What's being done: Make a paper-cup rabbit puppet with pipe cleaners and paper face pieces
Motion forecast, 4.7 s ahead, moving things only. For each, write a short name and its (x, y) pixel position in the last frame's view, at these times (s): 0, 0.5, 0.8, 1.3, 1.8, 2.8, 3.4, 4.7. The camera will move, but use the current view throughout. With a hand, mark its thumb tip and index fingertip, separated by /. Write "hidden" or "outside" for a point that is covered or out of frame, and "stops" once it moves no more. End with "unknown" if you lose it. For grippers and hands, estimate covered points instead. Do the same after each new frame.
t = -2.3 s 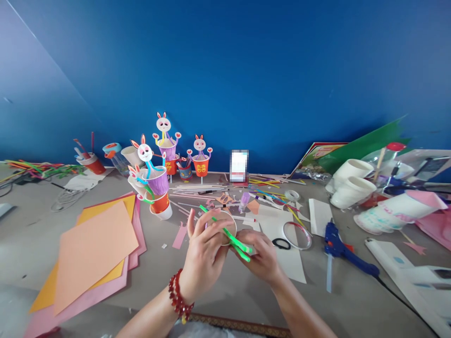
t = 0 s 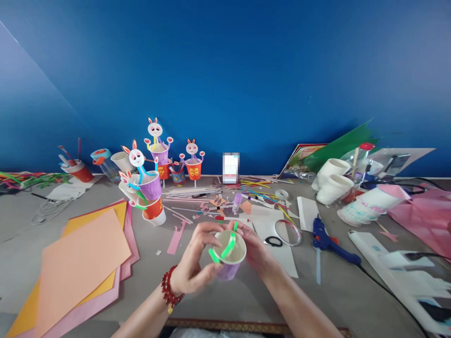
purple paper cup with green pipe-cleaner arms and straw: (229, 254) (212, 244) (209, 245) (209, 246) (212, 247) (216, 238) stops
left hand: (217, 260)/(221, 244) (212, 248)/(208, 215) (208, 256)/(205, 218) (206, 262)/(204, 220) (209, 255)/(211, 221) (218, 246)/(217, 244) (217, 244)/(221, 237) (218, 244)/(225, 246)
right hand: (237, 230)/(233, 233) (231, 242)/(235, 239) (233, 248)/(237, 249) (234, 253)/(236, 249) (238, 255)/(238, 254) (235, 254)/(231, 257) (235, 255)/(230, 260) (232, 250)/(228, 247)

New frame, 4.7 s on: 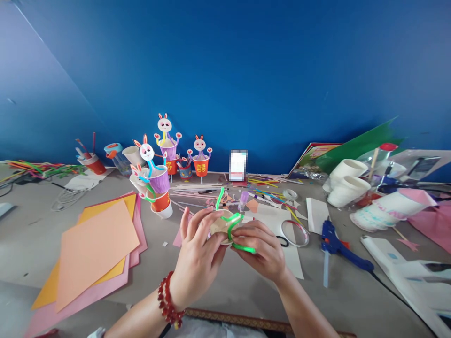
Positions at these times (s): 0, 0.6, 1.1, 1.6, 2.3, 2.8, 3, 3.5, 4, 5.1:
purple paper cup with green pipe-cleaner arms and straw: (224, 230) (225, 229) (225, 230) (226, 228) (226, 224) (225, 224) (225, 224) (226, 221) (225, 219) (236, 222)
left hand: (223, 239)/(231, 241) (224, 239)/(233, 237) (226, 240)/(233, 241) (229, 238)/(233, 239) (226, 232)/(232, 233) (227, 231)/(232, 231) (228, 231)/(233, 231) (226, 229)/(231, 229) (226, 228)/(232, 228) (241, 230)/(243, 237)
right hand: (237, 245)/(233, 242) (238, 243)/(235, 243) (236, 245)/(238, 243) (236, 245)/(240, 240) (234, 238)/(239, 230) (236, 238)/(237, 231) (236, 238)/(238, 234) (237, 236)/(237, 234) (237, 234)/(235, 229) (247, 235)/(247, 232)

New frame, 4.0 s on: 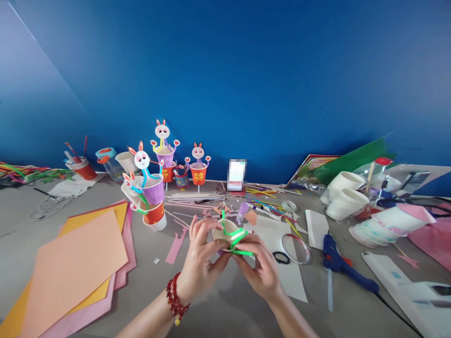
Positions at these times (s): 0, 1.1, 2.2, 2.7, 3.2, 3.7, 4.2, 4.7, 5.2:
purple paper cup with green pipe-cleaner arms and straw: (225, 236) (237, 241) (226, 228) (229, 230) (235, 234) (236, 238) (241, 238) (232, 233) (228, 262)
left hand: (226, 246)/(232, 246) (242, 250)/(245, 258) (233, 217)/(225, 220) (235, 219)/(228, 221) (236, 224)/(231, 224) (234, 228)/(233, 225) (230, 232)/(233, 228) (229, 236)/(232, 212) (225, 259)/(224, 240)
right hand: (237, 252)/(236, 247) (249, 255)/(250, 252) (227, 215)/(234, 219) (229, 217)/(236, 221) (233, 222)/(239, 225) (238, 229)/(240, 229) (245, 233)/(240, 201) (235, 230)/(238, 201) (234, 258)/(236, 231)

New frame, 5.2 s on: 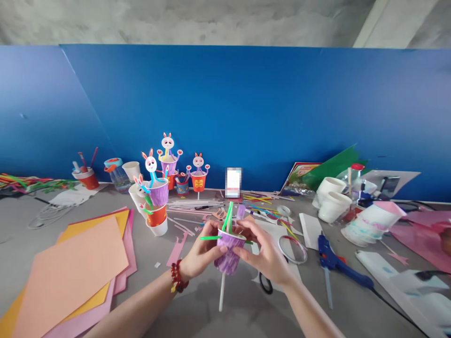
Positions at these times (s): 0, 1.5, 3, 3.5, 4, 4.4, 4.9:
purple paper cup with green pipe-cleaner arms and straw: (228, 251) (230, 257) (222, 256) (228, 252) (228, 266) (223, 271) (227, 279)
left hand: (225, 247)/(224, 232) (221, 237)/(226, 237) (222, 241)/(234, 259) (228, 267)/(236, 250) (228, 294)/(234, 261) (216, 298)/(230, 267) (221, 307)/(236, 283)
right hand: (234, 247)/(235, 224) (239, 255)/(239, 232) (235, 259)/(245, 215) (261, 243)/(249, 213) (239, 247)/(239, 249) (232, 225)/(220, 238) (208, 250)/(212, 252)

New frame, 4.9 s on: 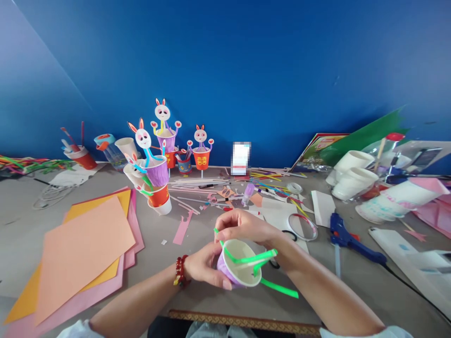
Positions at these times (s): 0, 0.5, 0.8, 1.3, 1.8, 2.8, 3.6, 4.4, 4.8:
purple paper cup with green pipe-cleaner arms and straw: (237, 265) (238, 260) (238, 265) (234, 256) (234, 249) (227, 253) (231, 259) stops
left hand: (232, 293)/(247, 266) (237, 285)/(249, 263) (231, 288)/(251, 266) (231, 274)/(243, 240) (234, 273)/(238, 229) (231, 210)/(228, 214) (230, 213)/(226, 216) (228, 210)/(227, 215) (227, 208)/(225, 212)
right hand: (216, 236)/(220, 237) (212, 228)/(222, 228) (212, 227)/(218, 229) (249, 237)/(239, 231) (231, 222)/(242, 228) (226, 225)/(233, 229) (228, 220)/(237, 223) (228, 216)/(238, 221) (228, 211)/(237, 219)

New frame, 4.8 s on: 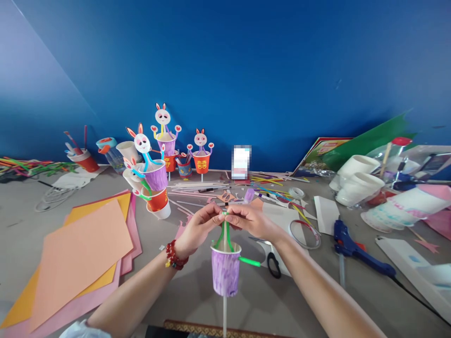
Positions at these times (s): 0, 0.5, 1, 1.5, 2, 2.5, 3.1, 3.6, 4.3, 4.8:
purple paper cup with green pipe-cleaner arms and straw: (225, 268) (228, 270) (225, 267) (226, 266) (220, 267) (216, 271) (220, 239) (236, 237) stops
left hand: (224, 215)/(222, 218) (226, 220)/(223, 219) (223, 214)/(222, 219) (223, 214)/(221, 220) (221, 213)/(219, 219) (221, 213)/(219, 219) (195, 210)/(198, 210) (233, 241)/(229, 221) (221, 225)/(220, 225) (227, 240)/(228, 222)
right hand: (225, 218)/(235, 226) (227, 216)/(237, 226) (225, 220)/(237, 227) (224, 216)/(237, 226) (224, 217)/(234, 226) (223, 218)/(232, 227) (243, 210)/(245, 220) (275, 256)/(245, 206) (243, 248)/(241, 221) (243, 249)/(240, 221)

